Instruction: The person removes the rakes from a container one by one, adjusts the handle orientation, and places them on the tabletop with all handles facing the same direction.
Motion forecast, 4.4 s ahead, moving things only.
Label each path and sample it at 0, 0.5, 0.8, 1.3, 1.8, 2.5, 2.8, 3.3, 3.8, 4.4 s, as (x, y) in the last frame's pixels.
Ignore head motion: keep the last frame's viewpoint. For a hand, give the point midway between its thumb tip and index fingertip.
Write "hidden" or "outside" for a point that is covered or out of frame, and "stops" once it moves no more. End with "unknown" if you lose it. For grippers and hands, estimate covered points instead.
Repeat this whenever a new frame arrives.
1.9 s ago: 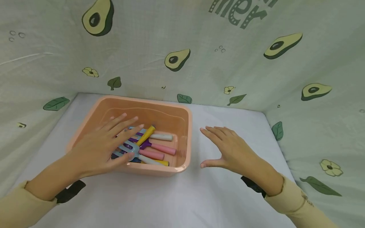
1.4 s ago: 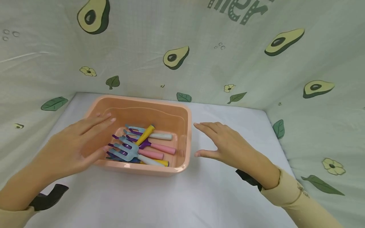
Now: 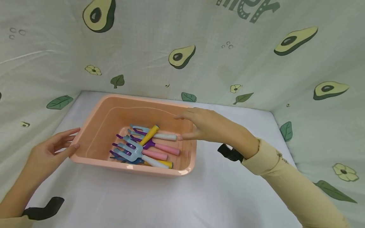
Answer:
light blue toy rake with pale handle: (141, 156) (141, 156) (141, 156) (141, 156) (141, 156) (141, 156) (143, 155) (143, 155) (144, 150) (137, 147)
right hand: (177, 130) (163, 129) (154, 134) (148, 147) (154, 161) (152, 166) (154, 167) (157, 166) (159, 159) (150, 154)

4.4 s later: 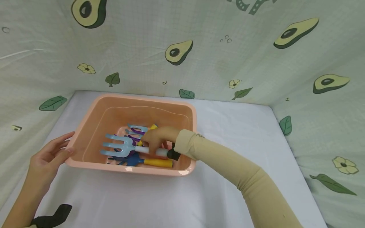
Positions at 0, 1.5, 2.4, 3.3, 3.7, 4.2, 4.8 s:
light blue toy rake with pale handle: (135, 148) (134, 127) (150, 114) (202, 113) (212, 120) (211, 132) (196, 147)
right hand: (148, 155) (147, 133) (164, 125) (209, 129) (217, 135) (214, 144) (195, 158)

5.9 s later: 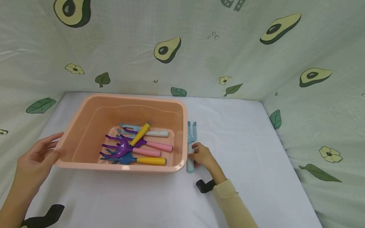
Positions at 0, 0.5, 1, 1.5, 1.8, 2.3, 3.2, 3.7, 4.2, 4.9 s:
purple toy rake with pink handle: (132, 149) (132, 149) (132, 149) (132, 149) (132, 149) (132, 149) (132, 150) (130, 149) (128, 150) (125, 145)
right hand: (191, 153) (192, 149) (196, 130) (165, 123) (142, 130) (132, 146) (148, 155) (143, 154) (136, 155) (134, 149)

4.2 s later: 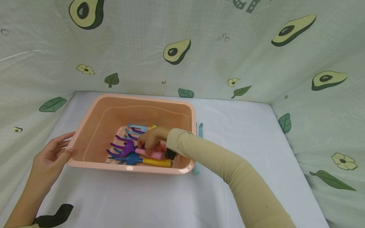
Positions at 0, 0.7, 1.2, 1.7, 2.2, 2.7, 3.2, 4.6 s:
purple toy rake with pink handle: (136, 150) (133, 146) (130, 137) (126, 126) (135, 118) (157, 114) (191, 114) (217, 141)
right hand: (143, 155) (142, 150) (140, 142) (137, 132) (148, 127) (168, 126) (199, 128) (222, 151)

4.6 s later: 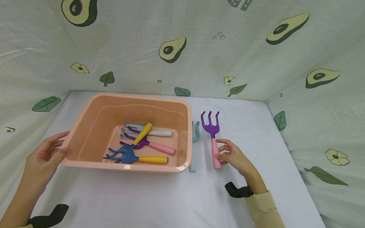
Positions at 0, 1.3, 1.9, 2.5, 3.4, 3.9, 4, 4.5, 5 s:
purple toy rake with pink handle: (213, 139) (211, 145) stops
right hand: (218, 149) (214, 155) (213, 156) (215, 154) (212, 131) (186, 120) (181, 118) (152, 122) (143, 139)

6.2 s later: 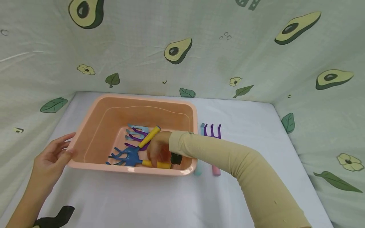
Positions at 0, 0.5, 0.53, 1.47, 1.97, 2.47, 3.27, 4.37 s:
dark blue toy rake with yellow handle: (141, 162) (140, 163) (140, 163) (136, 162) (135, 158) (134, 156) (131, 144) (134, 114)
right hand: (154, 169) (157, 173) (156, 173) (150, 168) (145, 165) (144, 161) (143, 148) (145, 125)

